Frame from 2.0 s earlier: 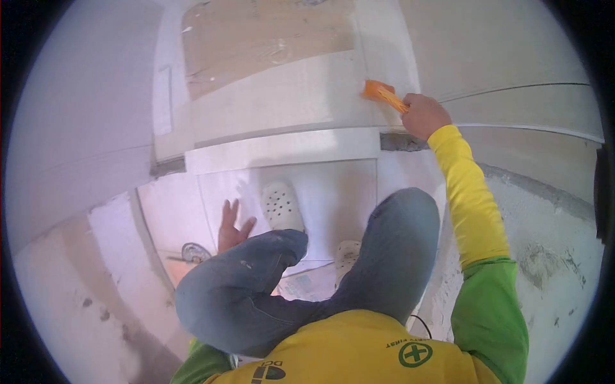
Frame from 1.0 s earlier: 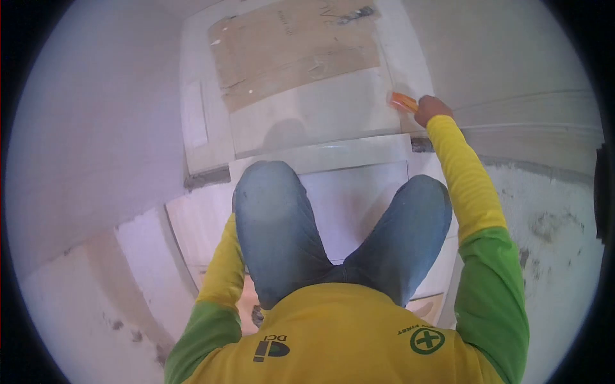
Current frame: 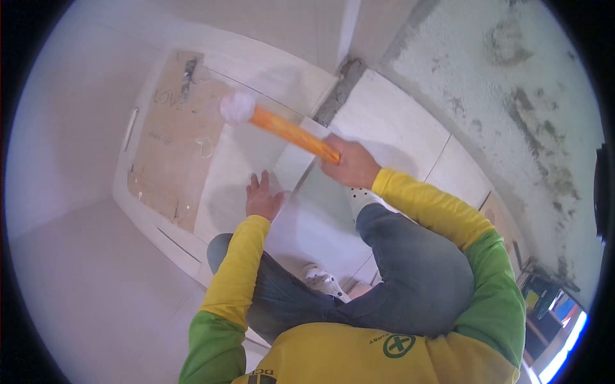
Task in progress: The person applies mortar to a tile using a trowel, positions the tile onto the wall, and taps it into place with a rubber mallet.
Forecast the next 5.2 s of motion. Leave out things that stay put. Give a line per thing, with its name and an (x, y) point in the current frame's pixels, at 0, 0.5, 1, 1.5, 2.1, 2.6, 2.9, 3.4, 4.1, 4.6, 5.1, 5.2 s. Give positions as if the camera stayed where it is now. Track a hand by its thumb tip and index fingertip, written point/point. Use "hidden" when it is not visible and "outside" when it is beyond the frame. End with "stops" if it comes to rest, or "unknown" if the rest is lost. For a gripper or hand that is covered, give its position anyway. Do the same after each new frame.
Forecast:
orange rubber mallet: (279, 127) (322, 169) (321, 168) (321, 168) (320, 167) (315, 169) (313, 174) (296, 174) (238, 256) stops
right hand: (324, 161)/(325, 149) (357, 188)/(365, 188) (354, 186)/(363, 188) (354, 188)/(363, 190) (352, 187)/(362, 189) (347, 188)/(358, 190) (344, 192)/(355, 189) (326, 194)/(331, 182) (260, 258)/(259, 244) stops

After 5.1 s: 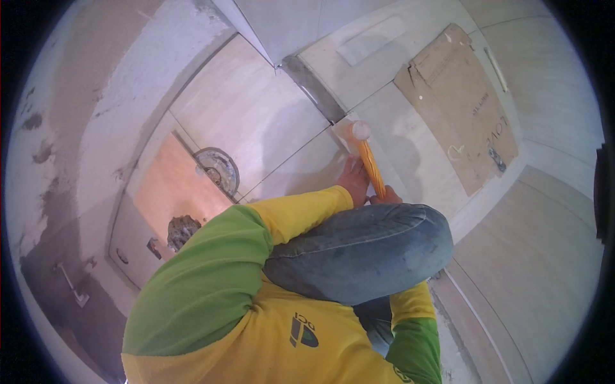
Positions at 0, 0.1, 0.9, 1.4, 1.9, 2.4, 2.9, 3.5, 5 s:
orange rubber mallet: (367, 156) (370, 156) (470, 244) (480, 287) (485, 256) (478, 229) (426, 205) (377, 147) (374, 143)
left hand: (369, 196)/(372, 165) (368, 196)/(373, 164) (372, 182)/(377, 153) (360, 144)/(359, 115) (309, 243)/(305, 224) (332, 238)/(323, 220) (386, 210)/(393, 184) (384, 203)/(392, 177) (384, 203)/(390, 176)
right hand: (373, 196)/(380, 193) (374, 197)/(383, 194) (446, 272)/(450, 271) (442, 299)/(442, 304) (456, 270)/(453, 269) (449, 256)/(447, 253) (414, 237)/(413, 242) (392, 177)/(398, 186) (388, 173)/(394, 180)

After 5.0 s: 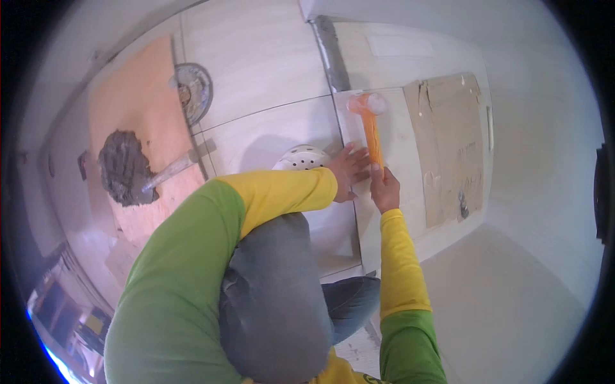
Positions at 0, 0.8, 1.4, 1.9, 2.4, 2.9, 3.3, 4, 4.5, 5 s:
orange rubber mallet: (370, 128) (371, 131) (384, 184) (364, 211) (361, 216) (377, 237) (360, 242) (365, 251) (358, 262) (358, 268)
left hand: (356, 194)/(372, 169) (355, 195)/(372, 169) (361, 146)/(373, 127) unknown
right hand: (375, 162)/(374, 175) (376, 162)/(376, 174) (374, 215)/(367, 226) (353, 238)/(346, 246) (350, 241)/(343, 249) (357, 259)/(346, 263) (348, 267)/(336, 271) (347, 275)/(333, 277) (342, 282)/(328, 285) (342, 287)/(328, 289)

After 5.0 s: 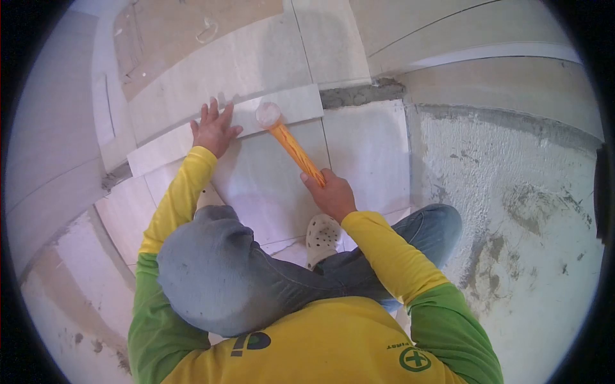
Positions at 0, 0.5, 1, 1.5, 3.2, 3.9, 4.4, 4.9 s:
orange rubber mallet: (286, 141) (290, 92) (255, 56) (241, 39) (233, 40) (246, 38) (262, 26) (266, 29)
left hand: (238, 127)/(229, 101) (213, 145)/(198, 122) (204, 151)/(187, 130) (188, 153)/(172, 138) (175, 250)/(172, 233) (195, 371)/(177, 352) (170, 359)/(138, 346) (159, 328)/(113, 302)
right hand: (304, 173)/(321, 182) (295, 132)/(307, 144) (275, 86)/(290, 79) (257, 24)/(268, 20) (199, 42)/(207, 24) (176, 40)/(177, 30) (273, 6)/(277, 2) (288, 24)/(293, 22)

